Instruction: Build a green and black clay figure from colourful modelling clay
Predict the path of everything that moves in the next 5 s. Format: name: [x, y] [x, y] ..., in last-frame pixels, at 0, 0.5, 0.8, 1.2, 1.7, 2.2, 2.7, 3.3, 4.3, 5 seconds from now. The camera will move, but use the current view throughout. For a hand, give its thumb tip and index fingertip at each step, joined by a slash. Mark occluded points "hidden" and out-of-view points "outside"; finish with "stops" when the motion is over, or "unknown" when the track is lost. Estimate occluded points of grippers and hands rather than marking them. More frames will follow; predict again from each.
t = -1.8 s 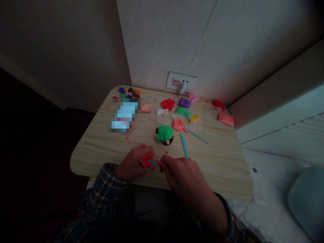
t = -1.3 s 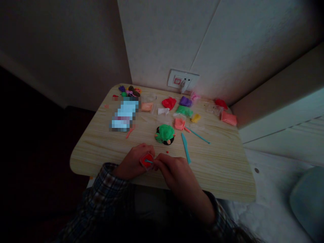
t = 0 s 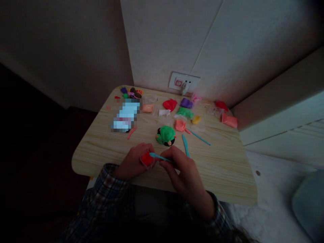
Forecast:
bag of red-orange clay: [147, 160] [145, 161] [148, 156] [154, 155] [155, 161] [155, 172] [158, 178] [160, 177] [160, 174] [165, 180]
teal spoon-tipped sculpting tool: [160, 157] [144, 155] [196, 141] [186, 152] [187, 151] [169, 165] [181, 170] [180, 171] [182, 166] [172, 169]
left hand: [155, 159]/[151, 160] [153, 156]/[156, 158] [158, 161]/[154, 156] [156, 158]/[156, 148] [160, 164]/[157, 146] [168, 175]/[160, 166] [174, 182]/[166, 177] [178, 184]/[169, 174] [177, 185]/[167, 167] [179, 192]/[171, 174]
right hand: [160, 161]/[157, 164] [146, 158]/[146, 158] [183, 145]/[182, 148] [183, 154]/[180, 155] [181, 156]/[176, 153] [163, 168]/[162, 170] [171, 170]/[172, 177] [186, 172]/[185, 179] [188, 167]/[185, 175] [181, 168]/[181, 179]

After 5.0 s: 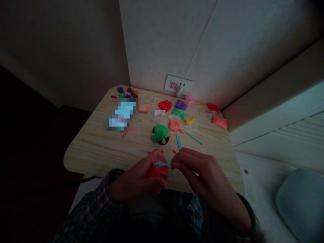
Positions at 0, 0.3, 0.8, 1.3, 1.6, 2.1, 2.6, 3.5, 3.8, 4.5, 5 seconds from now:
bag of red-orange clay: [157, 174] [156, 175] [151, 179] [142, 190] [139, 198] [143, 184] [143, 173] [162, 175] [166, 173] [166, 175] [208, 154]
teal spoon-tipped sculpting tool: [164, 164] [163, 174] [156, 169] [152, 181] [155, 182] [164, 177] [183, 168] [179, 162] [180, 160] [172, 162] [229, 144]
left hand: [170, 185]/[164, 169] [169, 181]/[161, 175] [163, 188]/[157, 176] [156, 197]/[149, 191] [157, 206]/[149, 190] [150, 175]/[150, 177] [152, 159]/[151, 167] [157, 161]/[156, 169] [162, 164]/[160, 168] [170, 169]/[167, 175] [155, 156]/[154, 152]
right hand: [172, 162]/[172, 173] [175, 173]/[176, 186] [169, 169]/[166, 178] [171, 185]/[160, 192] [171, 187]/[164, 195] [179, 181]/[173, 189] [179, 171]/[178, 174] [170, 165]/[170, 168] [171, 164]/[171, 167] [172, 170]/[169, 174] [217, 148]/[215, 151]

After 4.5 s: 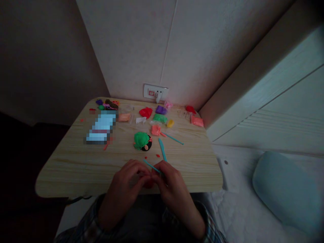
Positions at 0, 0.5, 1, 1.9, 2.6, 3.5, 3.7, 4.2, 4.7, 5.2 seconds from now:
bag of red-orange clay: [148, 182] [186, 155] [184, 136] stops
teal spoon-tipped sculpting tool: [153, 167] [202, 143] [201, 134] [163, 142] [164, 142] [166, 144] [165, 143] hidden hidden hidden
left hand: [150, 175]/[149, 182] [138, 164]/[136, 161] [133, 159]/[134, 160] [132, 155]/[133, 157] [135, 157]/[135, 158] [139, 157]/[140, 158] [133, 154]/[138, 152] [132, 153]/[131, 158] stops
right hand: [153, 175]/[151, 180] [193, 147]/[192, 151] [195, 135]/[195, 134] [158, 156]/[157, 156] [166, 150]/[163, 150] [169, 148]/[170, 151] [172, 147]/[168, 147] [167, 146]/[163, 150] [167, 144]/[162, 146] [165, 143]/[159, 145]

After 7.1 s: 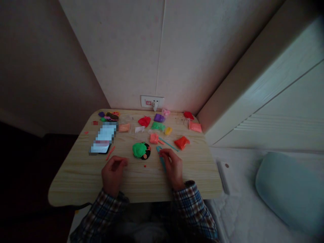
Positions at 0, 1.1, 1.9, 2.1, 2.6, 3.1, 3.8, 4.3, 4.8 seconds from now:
green and black clay tree figure: [141, 151] [142, 150] [140, 149] [135, 146] [142, 151] [138, 149] [144, 153] [145, 153] hidden
left hand: [127, 159]/[125, 161] [138, 151]/[138, 151] [135, 150]/[136, 150] [136, 147]/[134, 142] [143, 150]/[145, 151] [137, 146]/[139, 147] [146, 153]/[146, 154] [146, 153]/[143, 154] unknown
right hand: [163, 154]/[160, 154] [162, 154]/[158, 152] [162, 154]/[160, 155] [164, 153]/[162, 152] [161, 140]/[162, 139] [153, 141]/[152, 142] [148, 144]/[143, 145] [148, 144]/[143, 143] [146, 143]/[143, 142]

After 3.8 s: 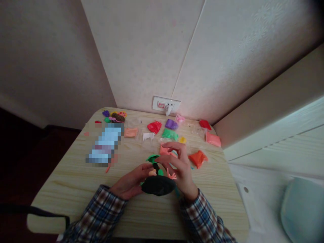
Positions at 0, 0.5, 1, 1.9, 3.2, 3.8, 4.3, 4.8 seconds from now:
green and black clay tree figure: [157, 175] [158, 176] hidden hidden [152, 176] [151, 179] stops
right hand: [162, 160]/[155, 161] [162, 160]/[155, 159] [159, 159]/[156, 157] [165, 169]/[161, 167] [174, 168]/[173, 169] [156, 163]/[153, 164] [150, 168]/[147, 163] [152, 160]/[151, 160]

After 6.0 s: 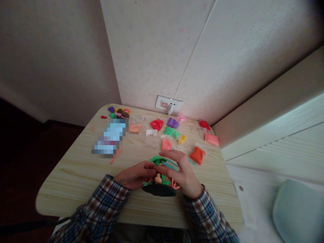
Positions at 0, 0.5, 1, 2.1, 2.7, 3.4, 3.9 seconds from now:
green and black clay tree figure: [159, 177] [160, 175] [177, 158] [169, 154] [172, 153] [170, 156] [166, 160]
right hand: [162, 171]/[155, 168] [164, 171]/[158, 165] [173, 160]/[169, 150] [167, 160]/[163, 153] [170, 158]/[167, 149] [171, 161]/[165, 153] [167, 167]/[163, 154]

